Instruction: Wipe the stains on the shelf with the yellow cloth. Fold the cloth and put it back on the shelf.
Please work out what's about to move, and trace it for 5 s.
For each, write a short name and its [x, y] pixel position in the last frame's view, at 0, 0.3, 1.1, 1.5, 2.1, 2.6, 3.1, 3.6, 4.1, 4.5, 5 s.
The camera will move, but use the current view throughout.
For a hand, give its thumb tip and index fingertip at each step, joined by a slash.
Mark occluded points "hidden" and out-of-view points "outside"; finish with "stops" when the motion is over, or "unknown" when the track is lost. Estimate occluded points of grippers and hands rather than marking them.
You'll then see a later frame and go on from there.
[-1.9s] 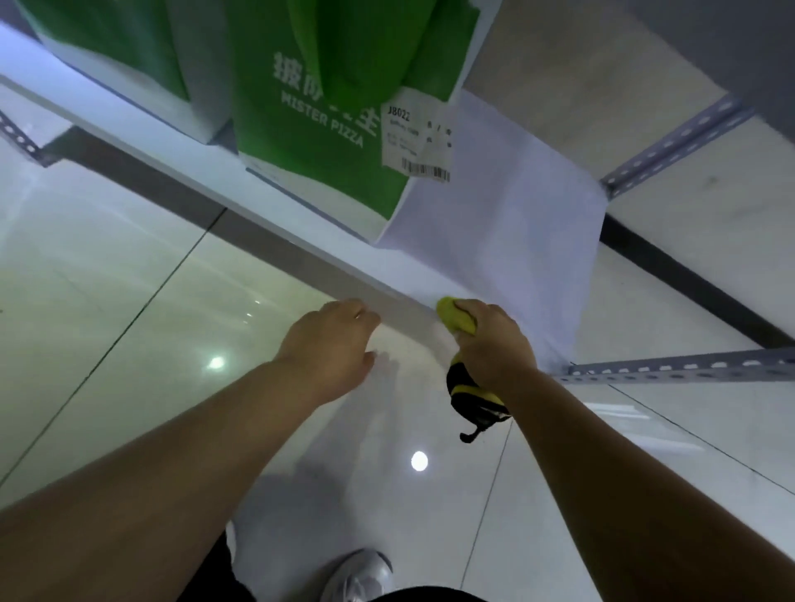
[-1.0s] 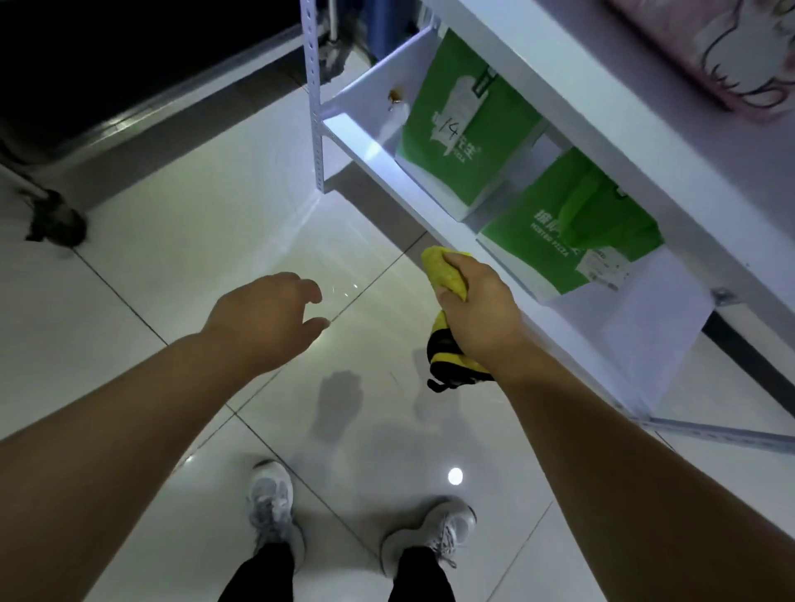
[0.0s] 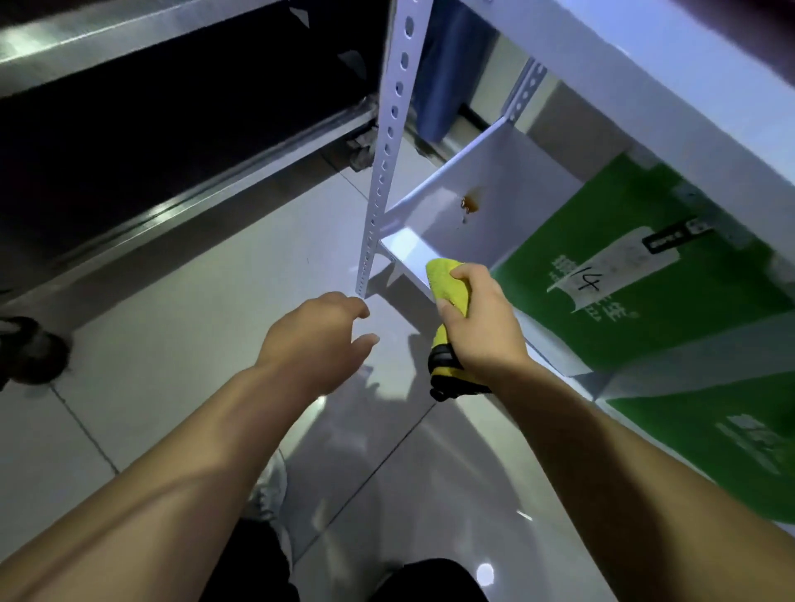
yellow cloth with black trim: [450, 325] [432, 266] [477, 204] [440, 184] [457, 181] [461, 181] [435, 195] [415, 254] [363, 356] hidden hidden
left hand: [375, 327]/[367, 302] [375, 258]/[365, 203] [376, 212]/[383, 149] [376, 212]/[378, 149] [379, 207]/[376, 151] [378, 207]/[380, 150] [376, 212]/[380, 150] [373, 236]/[378, 185] [310, 317]/[327, 284] unknown
right hand: [445, 299]/[453, 270] [430, 251]/[439, 227] [463, 207]/[481, 199] [434, 185]/[434, 181] [449, 187]/[455, 180] [455, 184]/[455, 179] [433, 198]/[435, 190] [413, 253]/[409, 232] [341, 354]/[337, 306] unknown

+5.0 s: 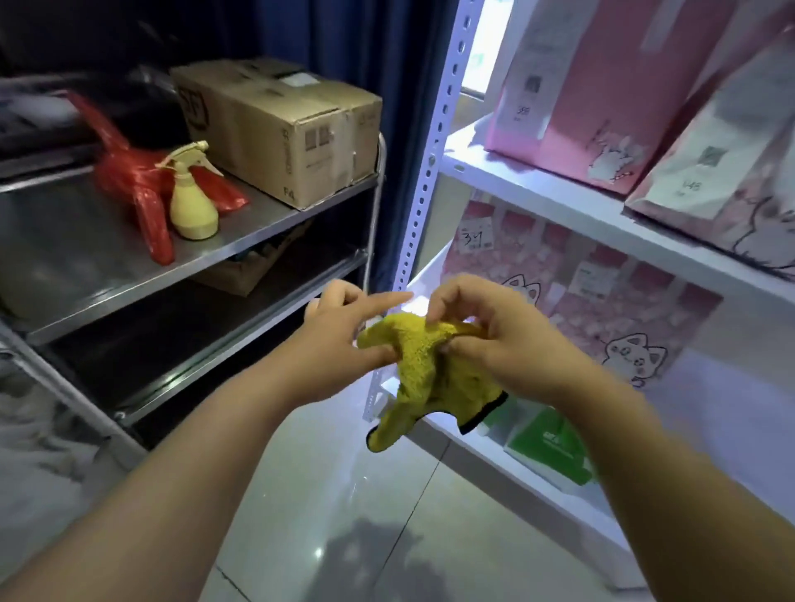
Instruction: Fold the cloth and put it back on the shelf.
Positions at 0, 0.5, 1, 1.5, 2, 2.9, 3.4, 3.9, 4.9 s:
yellow cloth with black trim: [429, 372] [620, 441] outside outside outside outside outside outside outside
left hand: [407, 345]/[419, 300] [545, 357]/[528, 358] outside outside outside outside outside outside outside
right hand: [443, 341]/[425, 325] [743, 398]/[729, 419] outside outside outside outside outside outside outside

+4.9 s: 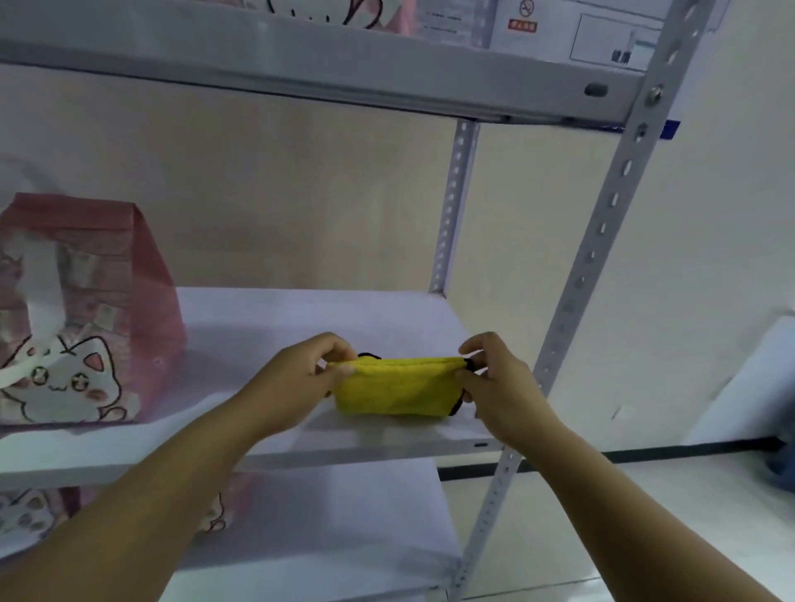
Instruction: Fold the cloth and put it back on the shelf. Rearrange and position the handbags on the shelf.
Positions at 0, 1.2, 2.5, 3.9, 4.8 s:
yellow cloth with black trim: [400, 386] [410, 368] [445, 365] stops
pink patterned cat bag, receipt marked 1: [329, 12] [329, 12] [329, 12] [329, 12] outside
left hand: [352, 363]/[356, 364] [365, 361]/[395, 343] [373, 316]/[368, 309] unknown
right hand: [464, 365]/[457, 354] [438, 432]/[432, 407] [411, 288]/[409, 284] unknown

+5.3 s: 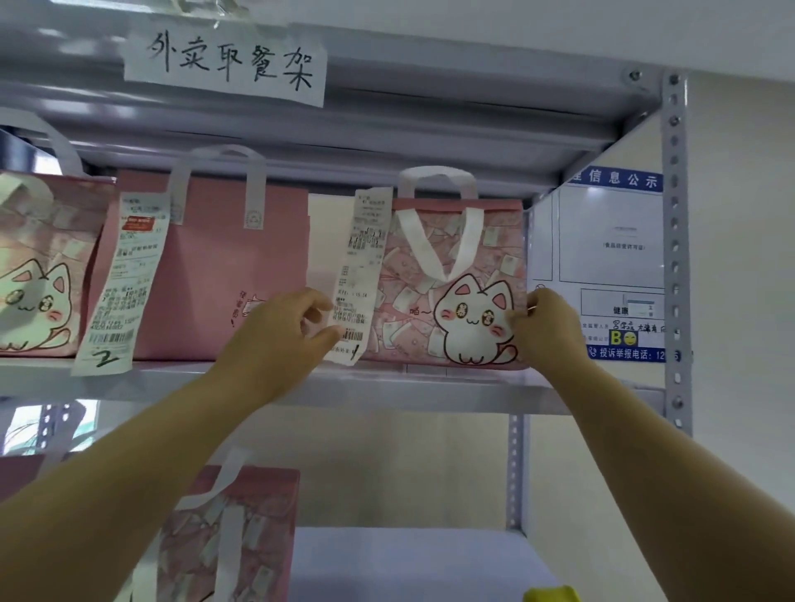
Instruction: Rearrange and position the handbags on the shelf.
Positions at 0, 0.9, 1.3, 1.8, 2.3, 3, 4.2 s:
pink patterned cat bag, receipt marked 1: [441, 283] [495, 436] outside [428, 579] stops
pink patterned cat bag, receipt marked 3: [43, 263] [43, 263] [43, 263] [43, 263] [43, 263] [43, 263] outside
left hand: [343, 328]/[335, 311] outside/[274, 552] outside outside outside/[312, 600] [92, 578]/[91, 548] outside
right hand: [513, 308]/[513, 310] outside outside outside outside/[534, 597] [241, 537]/[239, 536] outside/[48, 246]

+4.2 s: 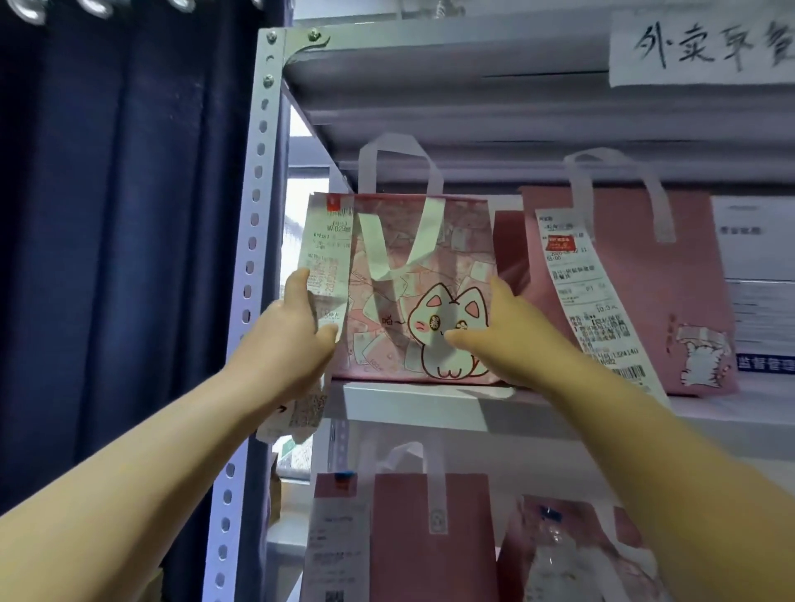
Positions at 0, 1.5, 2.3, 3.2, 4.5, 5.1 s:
pink patterned cat bag, receipt marked 3: [404, 288] [564, 181] outside [772, 303] stops
right hand: [446, 329]/[478, 272] outside outside outside outside outside

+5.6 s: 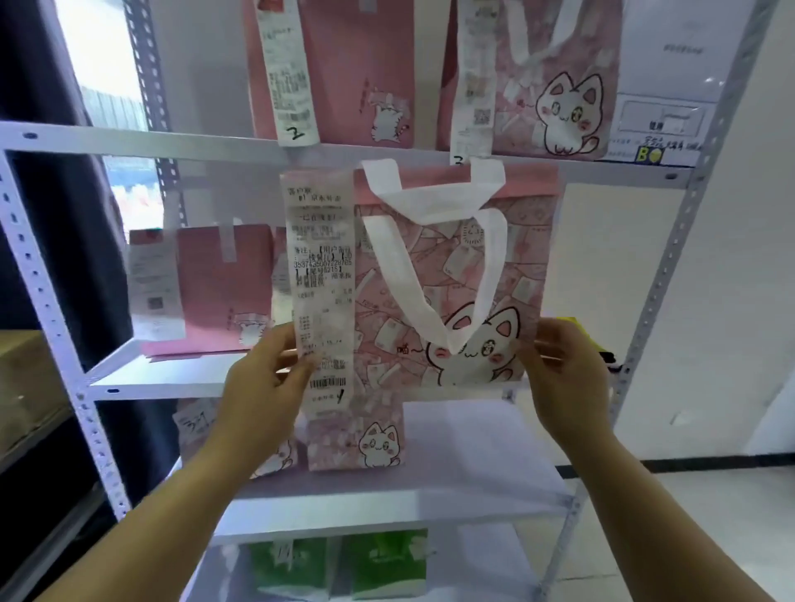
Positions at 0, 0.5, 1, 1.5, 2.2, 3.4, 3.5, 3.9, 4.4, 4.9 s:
pink patterned cat bag, receipt marked 1: [425, 283] [145, 29] outside [101, 9] [124, 33] stops
plain pink bag, receipt marked 2: [333, 72] [333, 72] [333, 72] [333, 72] [333, 72] [330, 52] [332, 55] [330, 56] [331, 55] [338, 54]
left hand: [317, 353]/[321, 331] outside outside outside [15, 70]/outside [252, 84]/[249, 50] [251, 88]/[247, 60] [247, 99]/[247, 83] [243, 85]/[248, 86] [254, 83]/[252, 81]
right hand: [518, 338]/[522, 331] [332, 152]/[337, 135] outside/[215, 3] [214, 67]/[212, 37] [200, 79]/[207, 35] [376, 115]/[395, 99] [380, 115]/[397, 103] [392, 114]/[402, 104] [401, 106]/[416, 101] [413, 102]/[413, 97]

